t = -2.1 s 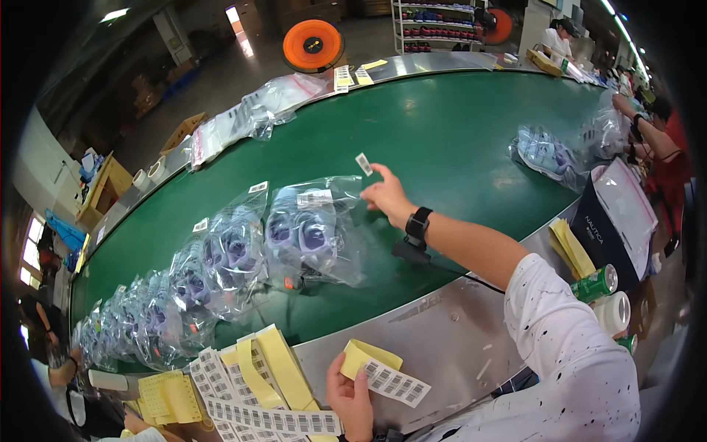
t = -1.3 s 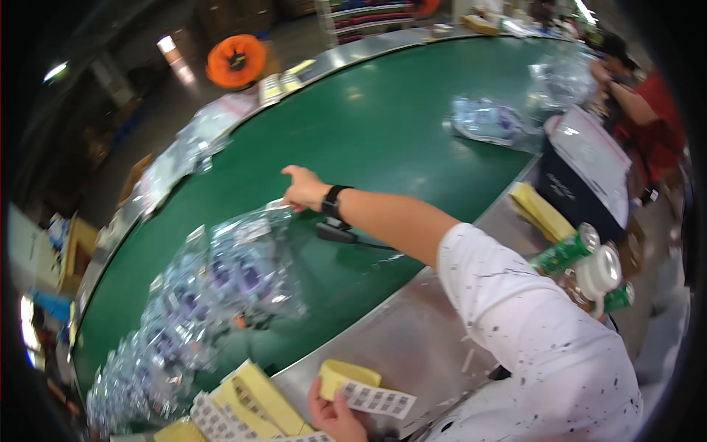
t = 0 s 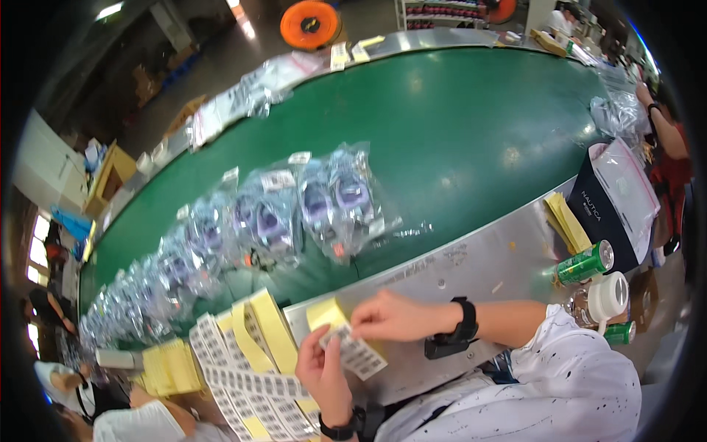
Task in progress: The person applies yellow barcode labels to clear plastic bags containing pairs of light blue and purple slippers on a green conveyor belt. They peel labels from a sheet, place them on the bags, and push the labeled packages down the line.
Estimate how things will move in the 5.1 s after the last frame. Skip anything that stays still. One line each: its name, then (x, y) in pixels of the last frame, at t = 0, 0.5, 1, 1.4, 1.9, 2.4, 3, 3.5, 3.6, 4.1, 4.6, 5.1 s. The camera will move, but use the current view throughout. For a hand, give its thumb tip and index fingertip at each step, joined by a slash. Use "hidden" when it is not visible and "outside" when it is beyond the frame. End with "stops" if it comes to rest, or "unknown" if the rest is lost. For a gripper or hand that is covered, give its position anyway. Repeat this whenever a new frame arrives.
clear bag of blue and purple slippers: (340, 202) (340, 202) (340, 202) (340, 202) (330, 207) (323, 211) (302, 219) stops
clear bag of blue and purple slippers: hidden hidden (548, 109) (548, 109) (548, 109) (548, 109) (537, 109) (523, 120) (496, 144) (384, 204) stops
yellow-backed strip of barcode labels: (348, 340) (378, 343) (383, 330) (371, 326) (374, 324) (374, 325) (373, 333) (387, 324) (388, 324) (379, 325) (400, 330) (400, 319)
white barcode sticker: hidden (360, 332) (358, 309) (357, 127) (378, 141) (358, 160) (339, 160) stops
white barcode sticker: hidden hidden hidden hidden hidden hidden hidden hidden hidden hidden (385, 318) (369, 112)
left hand: (333, 339)/(326, 325) (369, 336)/(361, 322) (366, 327)/(350, 306) (352, 327)/(333, 312) (354, 328)/(335, 310) (352, 328)/(336, 310) (347, 331)/(335, 316) (366, 327)/(351, 310) (366, 323)/(351, 308) (361, 329)/(348, 314) (389, 324)/(378, 306) (380, 319)/(362, 304)
right hand: (360, 337)/(362, 334) (389, 319)/(384, 313) (376, 299)/(382, 295) (369, 149)/(374, 135) (373, 176)/(379, 153) (360, 159)/(363, 160) (495, 116)/(496, 115) (506, 115)/(506, 116) (475, 127)/(474, 126) (380, 321)/(385, 317) (404, 305)/(402, 299) (379, 136)/(379, 120)

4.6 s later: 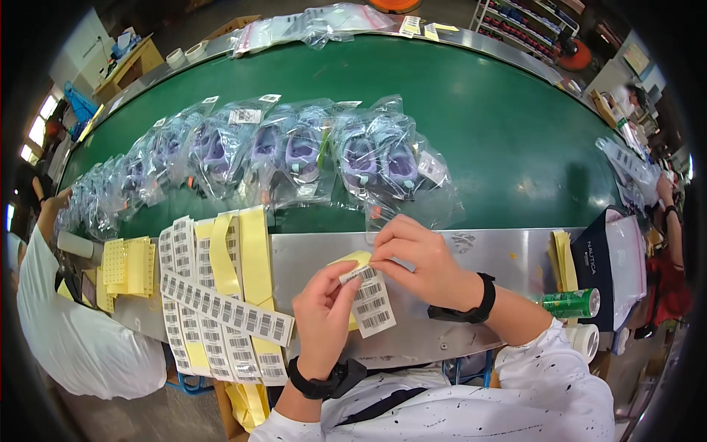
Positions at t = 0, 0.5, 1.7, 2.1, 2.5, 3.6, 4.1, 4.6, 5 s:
clear bag of blue and purple slippers: (389, 160) (389, 160) (369, 161) (360, 164) (321, 143) (285, 121) stops
clear bag of blue and purple slippers: hidden (587, 153) (587, 153) (587, 153) (587, 153) (566, 153) (427, 134) (384, 125) (384, 125)
white barcode sticker: (356, 274) (409, 69) (399, 110) (396, 112) hidden hidden hidden hidden hidden
left hand: (356, 284)/(350, 261) (345, 277)/(332, 255) (348, 280)/(339, 259) (348, 281)/(340, 260) (341, 277)/(334, 258) (366, 281)/(357, 272) (351, 258)/(346, 244) (368, 300)/(362, 281) (390, 318)/(390, 303)
right hand: (380, 267)/(380, 259) (409, 96)/(414, 83) (404, 108)/(408, 109) (417, 113)/(422, 108) (331, 176)/(336, 170) (543, 155)/(543, 155) (382, 177)/(381, 179) (373, 291)/(370, 287) (387, 301)/(381, 293)

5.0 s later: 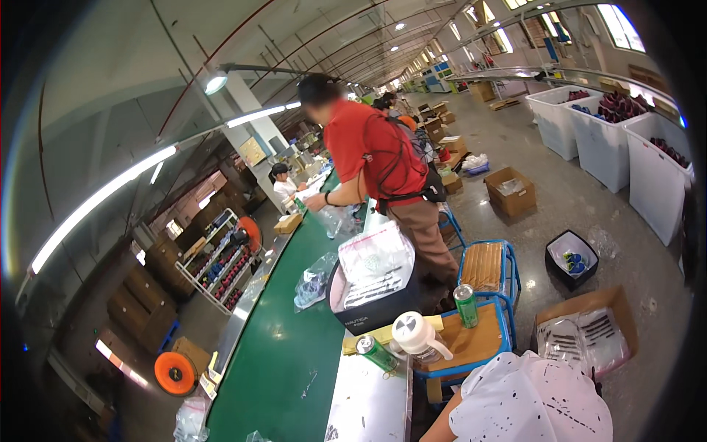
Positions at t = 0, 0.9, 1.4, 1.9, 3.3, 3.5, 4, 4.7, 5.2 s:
clear bag of blue and purple slippers: (315, 281) (315, 281) (315, 281) (315, 281) (315, 281) (315, 281) (303, 326) (285, 405) outside
white barcode sticker: hidden hidden hidden (248, 436) outside stops
right hand: outside outside outside (264, 437)/(262, 428) outside outside unknown

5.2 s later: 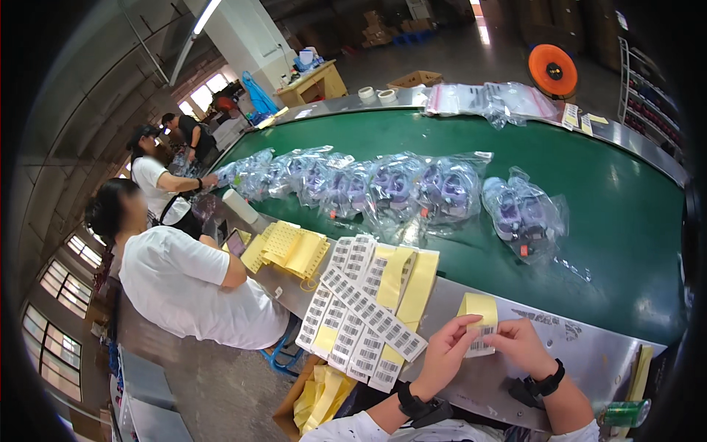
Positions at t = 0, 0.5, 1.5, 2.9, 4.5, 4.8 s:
clear bag of blue and purple slippers: (525, 215) (525, 215) (525, 215) (516, 202) (459, 216) (459, 216)
yellow-backed strip of barcode labels: (478, 326) (477, 360) (499, 343) (498, 351) (430, 370) (397, 390)
white barcode sticker: hidden (504, 336) (519, 141) (557, 192) hidden hidden
left hand: (472, 332)/(476, 317) (473, 351)/(477, 339) (474, 345)/(470, 320) (469, 348)/(466, 328) (429, 366)/(437, 354) (390, 394)/(400, 384)
right hand: (486, 336)/(486, 344) (499, 347)/(500, 342) (516, 160)/(521, 141) (562, 196)/(564, 198) (439, 368)/(438, 365) (419, 391)/(419, 387)

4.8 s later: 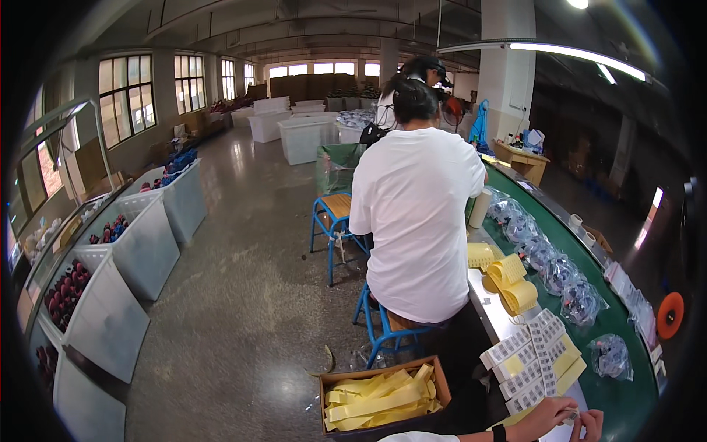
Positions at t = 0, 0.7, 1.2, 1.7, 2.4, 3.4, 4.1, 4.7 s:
yellow-backed strip of barcode labels: (566, 414) (548, 410) (549, 418) (551, 426) (573, 414) (540, 419) hidden hidden
white barcode sticker: hidden hidden hidden (569, 420) hidden (549, 412) (618, 392) hidden
left hand: (568, 413)/(570, 411) (558, 408)/(561, 404) (544, 419)/(552, 411) (555, 423)/(561, 417) (574, 410)/(574, 409) (534, 414)/(544, 396) (367, 384)/(370, 379) (553, 400)/(554, 386)
right hand: (581, 418)/(583, 415) (569, 409)/(570, 407) (558, 422)/(563, 421) (569, 428)/(573, 427) (580, 418)/(583, 413) (551, 424)/(557, 422) (608, 413)/(608, 404) unknown

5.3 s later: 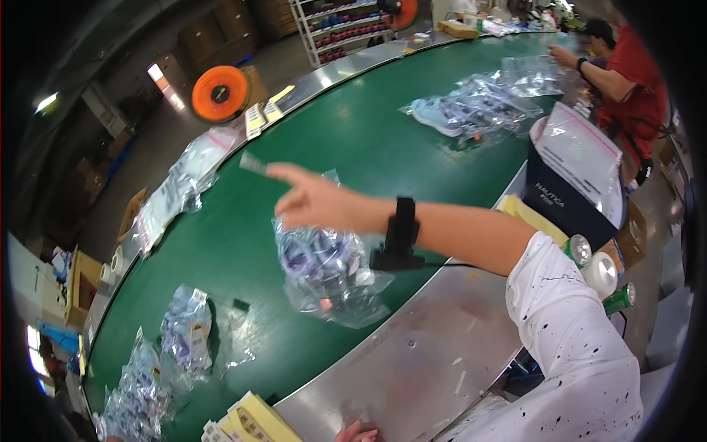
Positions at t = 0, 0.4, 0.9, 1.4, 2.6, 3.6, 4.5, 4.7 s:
clear bag of blue and purple slippers: (326, 256) (307, 273) (298, 276) (290, 290) stops
white barcode sticker: (254, 165) (323, 170) (306, 179) (298, 213) stops
left hand: (366, 438)/(346, 427) (376, 436)/(354, 425) (381, 436)/(358, 423) (378, 434)/(361, 421) outside outside outside outside
right hand: (297, 215)/(283, 167) (322, 198)/(332, 172) (318, 170)/(321, 169) (319, 193)/(320, 172) (429, 351)/(418, 341) (428, 354)/(420, 350) (426, 353)/(419, 350) (417, 362)/(411, 361)

